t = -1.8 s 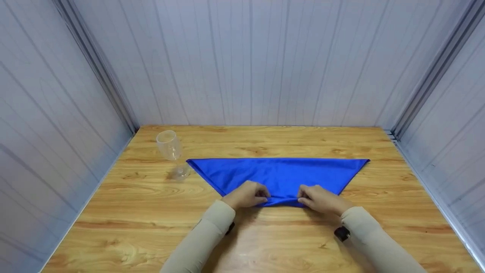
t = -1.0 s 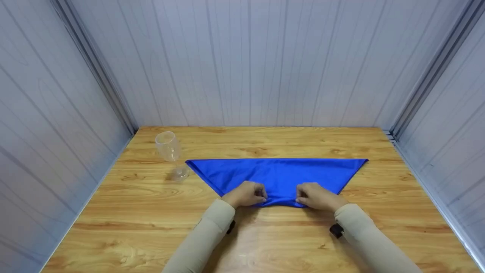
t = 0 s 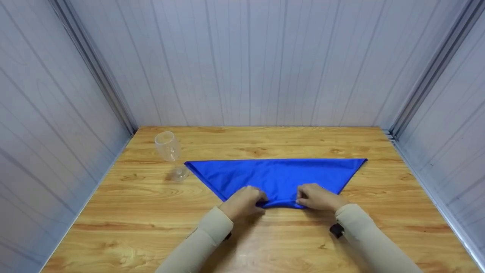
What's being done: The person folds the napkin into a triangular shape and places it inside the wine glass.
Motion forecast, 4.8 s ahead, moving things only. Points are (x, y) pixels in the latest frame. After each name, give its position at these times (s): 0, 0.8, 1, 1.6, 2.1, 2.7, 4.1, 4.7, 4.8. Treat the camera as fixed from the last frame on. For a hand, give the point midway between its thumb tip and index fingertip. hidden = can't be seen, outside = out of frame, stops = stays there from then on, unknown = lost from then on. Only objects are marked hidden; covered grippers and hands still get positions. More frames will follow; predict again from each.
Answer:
left hand: (262, 206) (262, 196) (261, 195) (261, 195) (260, 195) (260, 192) (258, 197) (258, 203) (258, 203)

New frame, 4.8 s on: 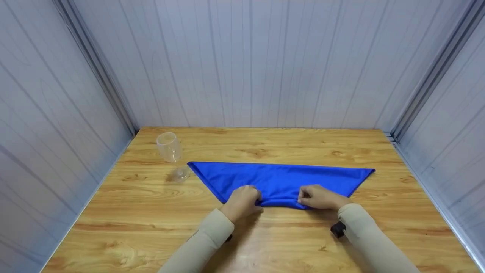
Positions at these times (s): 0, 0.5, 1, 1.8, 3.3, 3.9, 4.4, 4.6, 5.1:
left hand: (259, 204) (256, 201) (259, 195) (259, 192) (257, 192) (257, 193) (256, 198) (256, 200) (259, 205)

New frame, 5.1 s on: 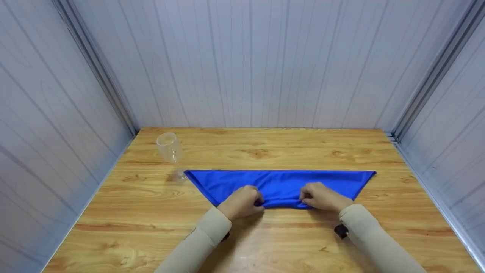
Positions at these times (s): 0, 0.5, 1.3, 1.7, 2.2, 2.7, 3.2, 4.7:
left hand: (259, 205) (258, 205) (258, 195) stops

